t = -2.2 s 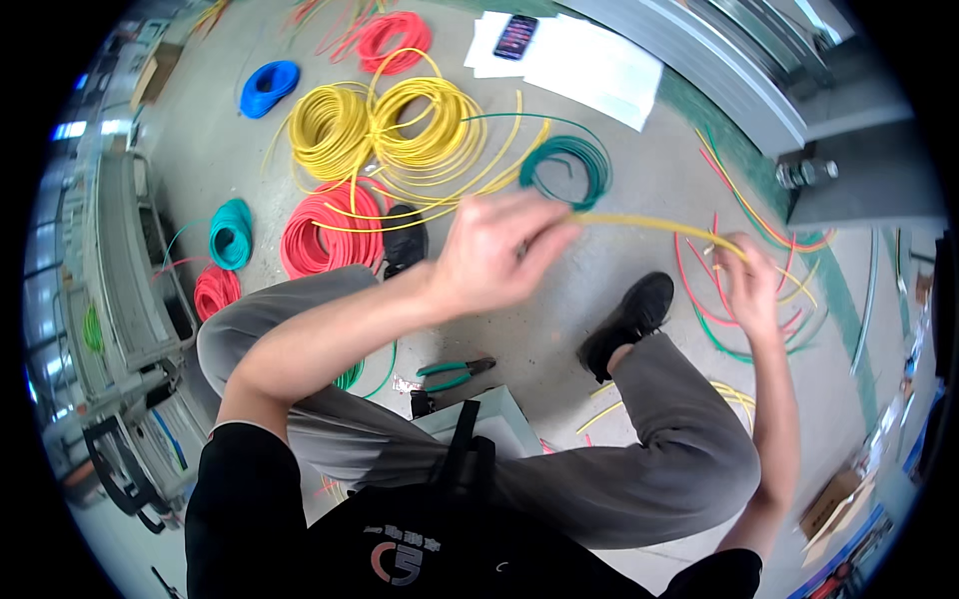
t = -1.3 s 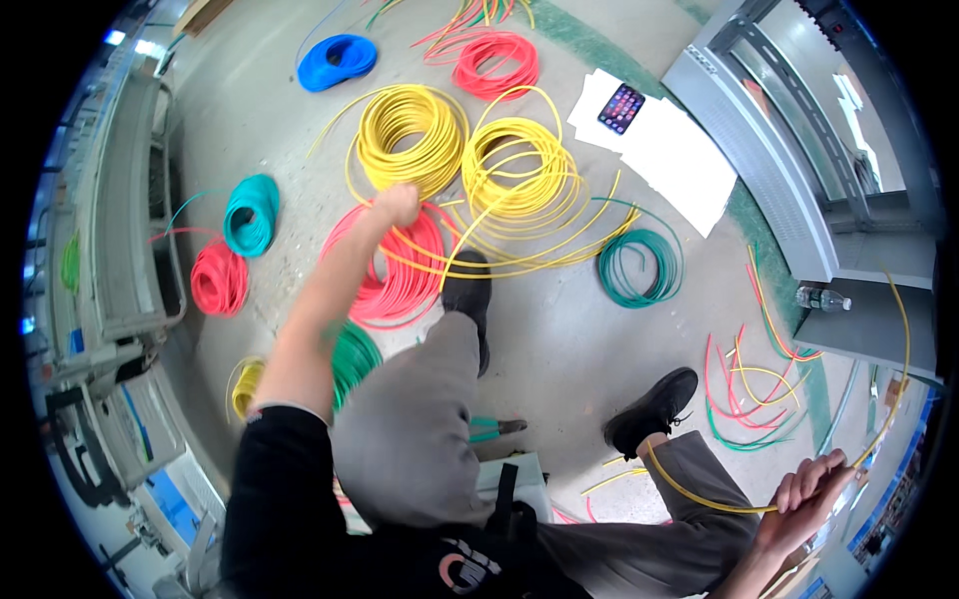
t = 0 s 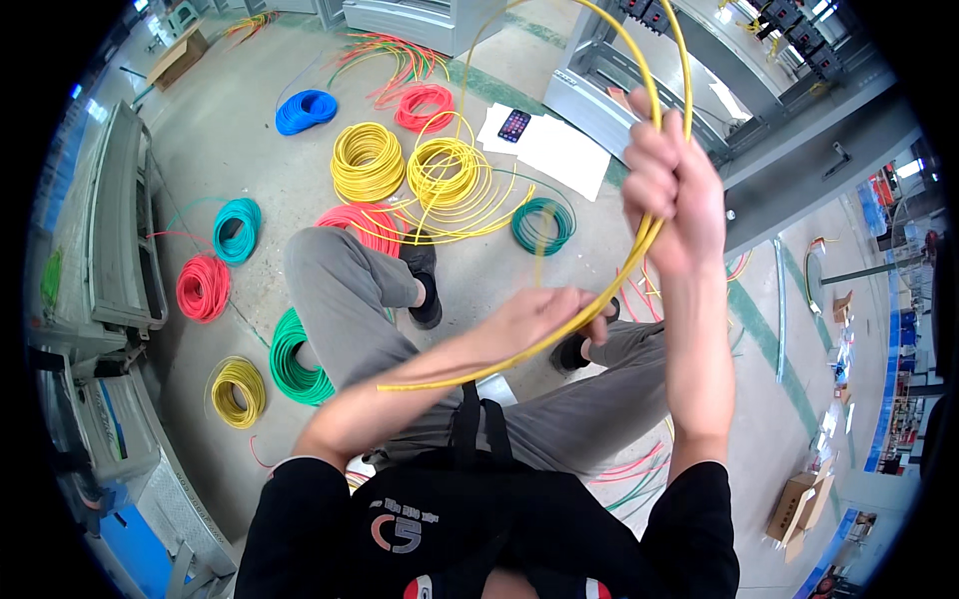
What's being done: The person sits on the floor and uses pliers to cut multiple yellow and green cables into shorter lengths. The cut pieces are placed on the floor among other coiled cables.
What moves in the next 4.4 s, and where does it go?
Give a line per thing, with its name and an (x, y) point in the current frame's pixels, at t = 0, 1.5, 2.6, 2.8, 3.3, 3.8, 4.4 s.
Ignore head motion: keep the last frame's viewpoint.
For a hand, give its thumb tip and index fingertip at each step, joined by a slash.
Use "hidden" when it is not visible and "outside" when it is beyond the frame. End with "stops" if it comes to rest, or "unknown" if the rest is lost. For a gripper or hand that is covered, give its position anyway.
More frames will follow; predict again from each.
short yellow cable length: (637, 255) (576, 268) (548, 237) (561, 270) (535, 304) (570, 345) (682, 353)
yellow cable piece: (647, 90) (568, 268) (543, 244) (558, 270) (525, 310) (564, 345) (678, 353)
left hand: (585, 294)/(605, 313) (540, 362)/(552, 364) (549, 281)/(556, 299) (565, 314)/(570, 327) (478, 234)/(511, 230) (545, 294)/(565, 288) (690, 405)/(694, 416)
right hand: (684, 112)/(630, 94) (573, 134)/(527, 141) (547, 152)/(521, 150) (552, 179)/(527, 183) (582, 394)/(571, 378) (606, 438)/(590, 428) (683, 255)/(637, 265)

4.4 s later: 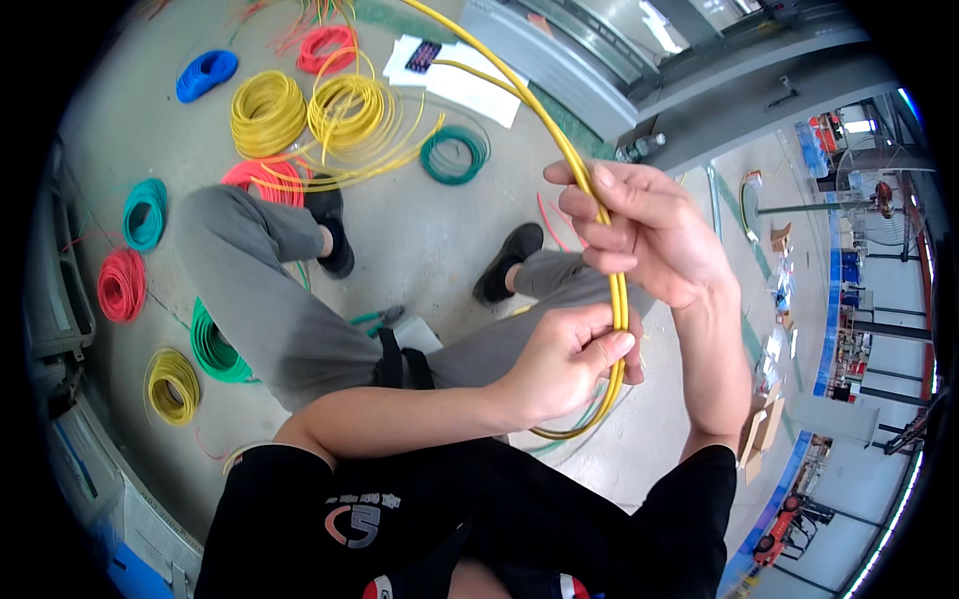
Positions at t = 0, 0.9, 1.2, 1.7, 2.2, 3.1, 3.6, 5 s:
green-handled pliers: (379, 317) (379, 317) (379, 317) (410, 283) (425, 268) (419, 179) (420, 236) (396, 304)
short yellow cable length: (616, 282) (411, 212) (467, 221) (509, 172) (509, 161) (527, 208) (554, 184) (620, 157)
yellow cable piece: (611, 282) (406, 210) (462, 215) (498, 159) (494, 151) (479, 163) (558, 188) (346, 196)
left hand: (630, 341)/(637, 353) (378, 157)/(396, 154) (469, 193)/(481, 196) (407, 280)/(403, 282) (419, 278)/(414, 270) (428, 190)/(427, 179) (427, 243)/(412, 240) (336, 216)/(327, 214)
right hand: (610, 162)/(551, 178) (423, 239)/(412, 230) (469, 153)/(449, 148) (501, 166)/(487, 172) (503, 156)/(494, 171) (488, 169)/(477, 183) (530, 120)/(511, 124) (649, 109)/(637, 103)

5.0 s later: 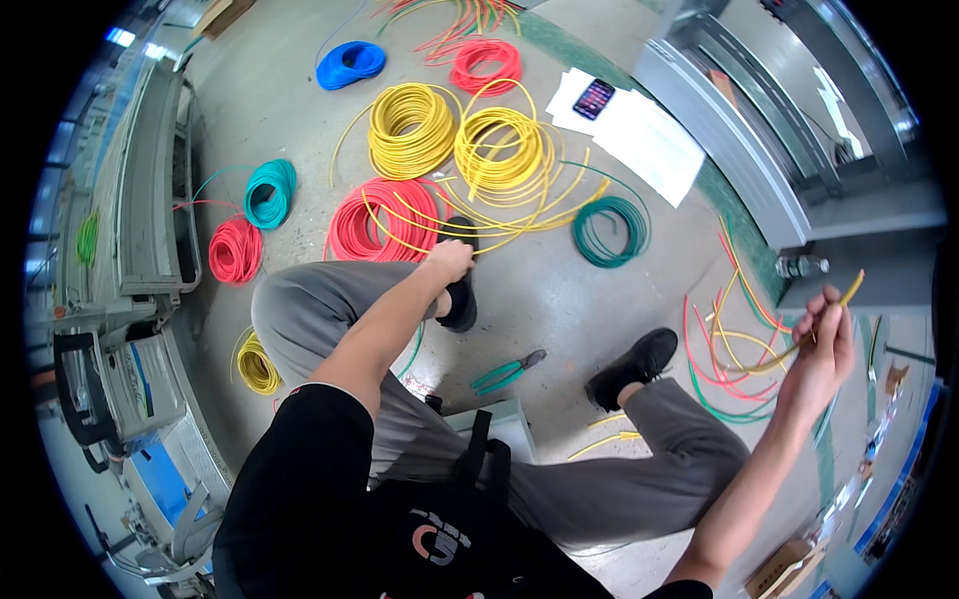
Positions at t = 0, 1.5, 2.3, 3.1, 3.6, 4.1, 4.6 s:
short yellow cable length: (782, 355) (553, 391) (709, 373) (588, 369) (661, 340) (673, 337) (669, 359)
yellow cable piece: hidden (432, 235) (709, 364) (585, 363) (656, 338) (666, 333) (663, 356)
left hand: (470, 267)/(462, 260) (394, 9)/(366, 45) (524, 488)/(547, 490) (561, 412)/(578, 425) (569, 458)/(576, 468) (610, 430)/(618, 447) (619, 435)/(608, 460)
right hand: (836, 306)/(826, 287) (518, 412)/(488, 380) (846, 145)/(827, 115) (707, 215)/(647, 194) (743, 140)/(724, 124) (725, 157)/(696, 141) (712, 196)/(700, 176)

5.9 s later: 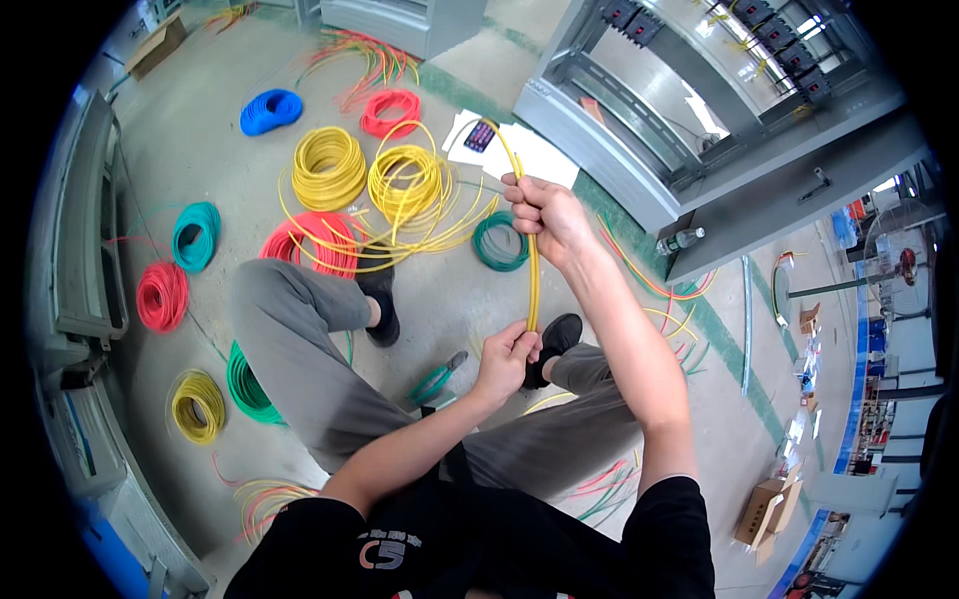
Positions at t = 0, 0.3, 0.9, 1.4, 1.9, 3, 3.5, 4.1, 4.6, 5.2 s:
green-handled pliers: (439, 380) (439, 380) (436, 376) (532, 259) (546, 247) (425, 372) stops
short yellow cable length: (533, 292) (542, 280) (575, 282) (606, 299) (611, 305) (627, 298) (671, 268) (675, 305) (739, 305) (630, 319)
yellow cable piece: (532, 285) (524, 260) (553, 254) (601, 298) (607, 304) (597, 315) (401, 287) hidden hidden hidden
left hand: (535, 333)/(544, 335) (481, 359)/(473, 348) (443, 378)/(439, 369) (529, 280)/(536, 264) (540, 266)/(561, 249) (529, 337)/(533, 320) (387, 302)/(377, 301) (383, 278)/(382, 278) (390, 265)/(385, 250) (398, 249)/(397, 240)
right hand: (524, 177)/(505, 181) (530, 272)/(517, 276) (558, 259)/(546, 267) (581, 241)/(566, 237) (590, 245)/(571, 239) (683, 207)/(660, 195) (695, 217)/(685, 208) (749, 256)/(742, 241) (732, 302)/(734, 288) (589, 320)/(593, 307)

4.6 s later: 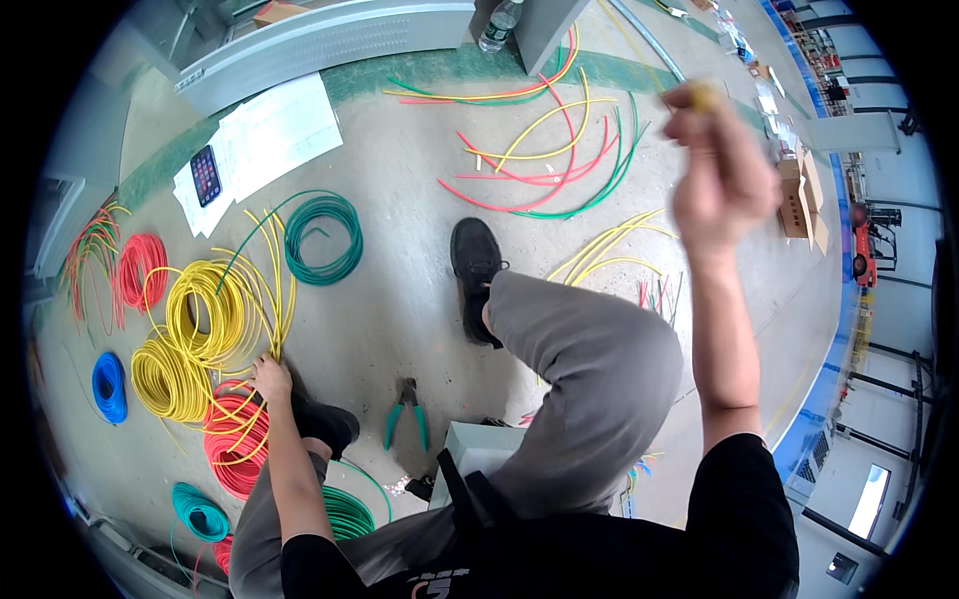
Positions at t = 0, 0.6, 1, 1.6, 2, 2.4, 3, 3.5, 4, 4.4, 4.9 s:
short yellow cable length: (698, 99) (528, 169) stops
bundle of cut yellow cables: (279, 337) (254, 356) (140, 443) outside outside outside (320, 590) (324, 594) (341, 518) (335, 507) (322, 480)
left hand: (285, 363)/(268, 357) (267, 371)/(257, 366) (156, 472)/(159, 474) outside outside outside outside/(310, 586) outside (295, 506)/(291, 484) (331, 514)/(313, 507) (329, 484)/(315, 469)
right hand: (691, 115)/(680, 87) (486, 200)/(477, 182) (417, 237)/(355, 212) unknown

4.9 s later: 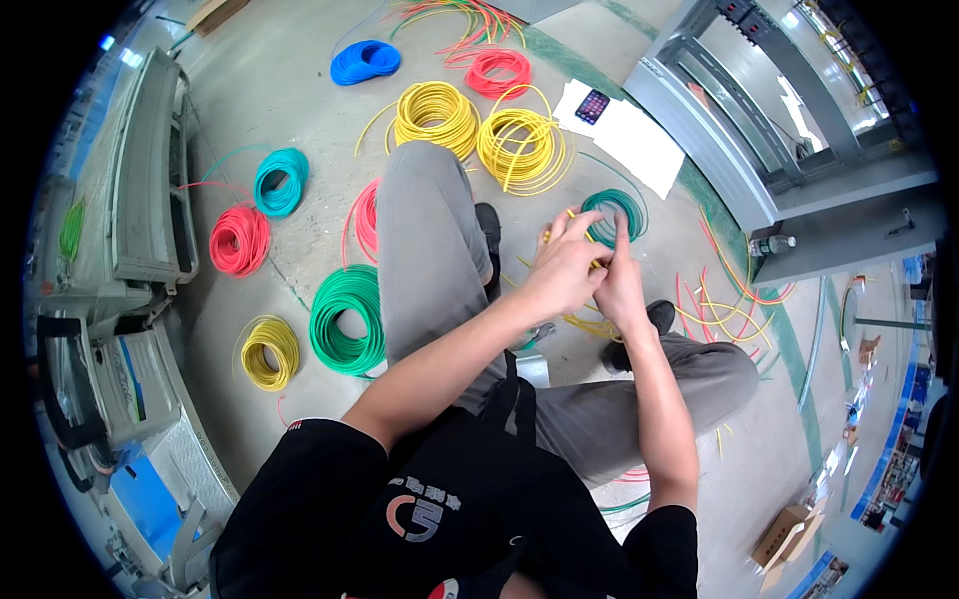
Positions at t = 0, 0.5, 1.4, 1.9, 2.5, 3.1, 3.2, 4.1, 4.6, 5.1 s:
bundle of cut yellow cables: (592, 270) (595, 269) (590, 281) (513, 101) (305, 168) (269, 79) (309, 87) (307, 45) (645, 170) (746, 266)
left hand: (599, 275)/(610, 261) (599, 266)/(610, 257) (585, 245)/(599, 211) (419, 125)/(415, 155) (320, 200)/(328, 199) (275, 109)/(269, 123) (303, 141)/(294, 150) (297, 94)/(296, 109) (637, 156)/(633, 142) (534, 340)/(528, 332)
right hand: (589, 265)/(625, 213) (591, 260)/(628, 211) (585, 259)/(588, 240) (592, 116)/(591, 82) (632, 222)/(633, 200) (665, 241)/(665, 224) (660, 245)/(660, 229) (651, 140)/(645, 107) (642, 178)/(634, 168) (734, 253)/(726, 255)

